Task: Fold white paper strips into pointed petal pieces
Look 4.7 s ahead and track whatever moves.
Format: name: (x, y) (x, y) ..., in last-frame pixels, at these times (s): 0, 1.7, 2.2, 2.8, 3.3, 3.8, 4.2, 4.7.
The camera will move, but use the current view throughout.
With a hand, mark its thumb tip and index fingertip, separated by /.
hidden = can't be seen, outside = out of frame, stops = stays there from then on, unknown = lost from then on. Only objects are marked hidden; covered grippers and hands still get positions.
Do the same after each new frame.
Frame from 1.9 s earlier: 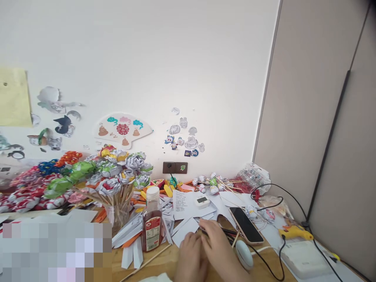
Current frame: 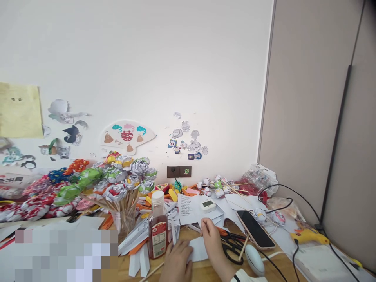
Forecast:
white paper strip: hidden hidden (172, 213) (185, 224) (197, 235) (191, 244) (189, 238) (191, 240)
white rectangular paper piece: (198, 249) (193, 243) stops
right hand: (203, 222)/(200, 227) (186, 215)/(184, 214) (176, 215)/(170, 212) (189, 255)/(186, 245) (194, 237)/(189, 235) (194, 251)/(187, 248) (187, 244)/(183, 246) (191, 233)/(188, 240)

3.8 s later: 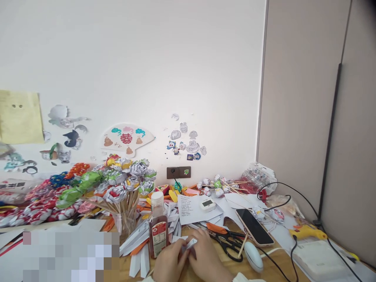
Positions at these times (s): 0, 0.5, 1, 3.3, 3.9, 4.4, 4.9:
white paper strip: (190, 243) (189, 236) (191, 238) (201, 236) (183, 243) (188, 248) (188, 250)
left hand: (184, 248)/(187, 250) (182, 249)/(187, 247) (185, 244)/(186, 254) (188, 243)/(190, 237) (189, 240)/(192, 238) (194, 249)/(194, 254) (194, 251)/(193, 256)
right hand: (194, 249)/(187, 246) (187, 243)/(183, 245) (190, 232)/(188, 239) (200, 232)/(194, 230) (190, 240)/(189, 236) (187, 237)/(188, 243) unknown

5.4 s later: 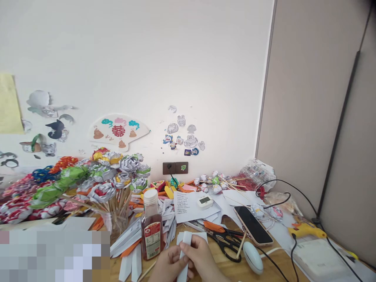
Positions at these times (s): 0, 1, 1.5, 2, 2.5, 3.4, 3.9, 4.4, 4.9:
white paper strip: (184, 254) (184, 265) (186, 255) (189, 248) (186, 241) (176, 240) (181, 239) (181, 249) (179, 254)
left hand: (191, 254)/(190, 262) (189, 249)/(188, 258) (189, 248)/(187, 256) (188, 247)/(185, 255) (183, 242)/(181, 254) (176, 242)/(174, 224) (179, 248)/(184, 229) (182, 248)/(184, 232) (181, 246)/(182, 232)
right hand: (180, 242)/(182, 248) (185, 234)/(183, 242) (189, 225)/(186, 232) (194, 222)/(191, 229) (189, 231)/(193, 241) (182, 242)/(177, 243) (183, 238)/(179, 235) stops

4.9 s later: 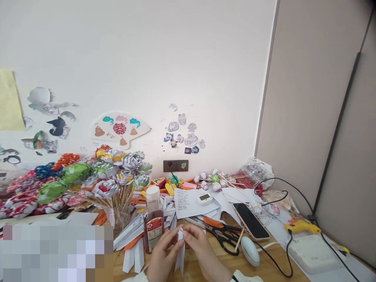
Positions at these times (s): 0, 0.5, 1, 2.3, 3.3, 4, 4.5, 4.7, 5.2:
white paper strip: (180, 248) (180, 251) (181, 254) (184, 260) (183, 265) (184, 269) (184, 273) (183, 274) (181, 275)
left hand: (182, 240)/(182, 227) (183, 238)/(184, 227) (183, 240)/(184, 229) (183, 235)/(184, 242) (184, 240)/(181, 243) (183, 237)/(182, 245) (184, 239)/(181, 248) stops
right hand: (185, 232)/(181, 231) (185, 231)/(181, 233) (184, 232)/(181, 234) (183, 240)/(182, 238) (185, 233)/(182, 238) (182, 241)/(183, 238) (182, 243)/(181, 242) (181, 245)/(181, 241) (182, 246)/(182, 242)

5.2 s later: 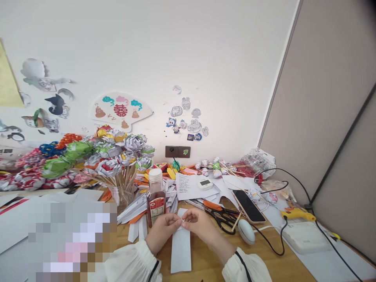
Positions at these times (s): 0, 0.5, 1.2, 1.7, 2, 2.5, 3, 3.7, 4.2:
white paper strip: (181, 248) (176, 251) (180, 250) (178, 253) (178, 255) (177, 254) (178, 250) (178, 252) (178, 246)
left hand: (185, 219)/(183, 226) (186, 222)/(182, 229) (186, 226)/(183, 230) (185, 229)/(181, 232) (186, 231)/(180, 234) (186, 231)/(179, 235) (187, 227)/(179, 233) (187, 230)/(179, 235) (186, 224)/(176, 231)
right hand: (182, 224)/(183, 220) (183, 225)/(187, 230) (183, 225)/(185, 224) (182, 227)/(185, 226) (182, 228)/(184, 229) (182, 224)/(184, 227) (181, 229)/(184, 226) (183, 224)/(185, 228) (185, 228)/(183, 225)

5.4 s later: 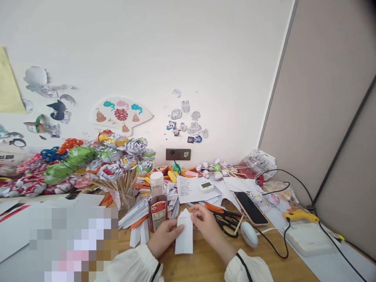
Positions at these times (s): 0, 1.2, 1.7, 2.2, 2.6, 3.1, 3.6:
white paper strip: (184, 233) (182, 220) (182, 220) (181, 220) (183, 221) (182, 218) (185, 218)
left hand: (187, 224)/(185, 232) (187, 226)/(184, 224) (190, 232)/(186, 225) (189, 232)/(185, 226) (189, 245)/(188, 230) (189, 235)/(186, 226) (187, 237)/(183, 209)
right hand: (191, 216)/(190, 212) (186, 227)/(186, 226) (187, 228)/(186, 225) (187, 230)/(185, 223) (189, 228)/(187, 222) stops

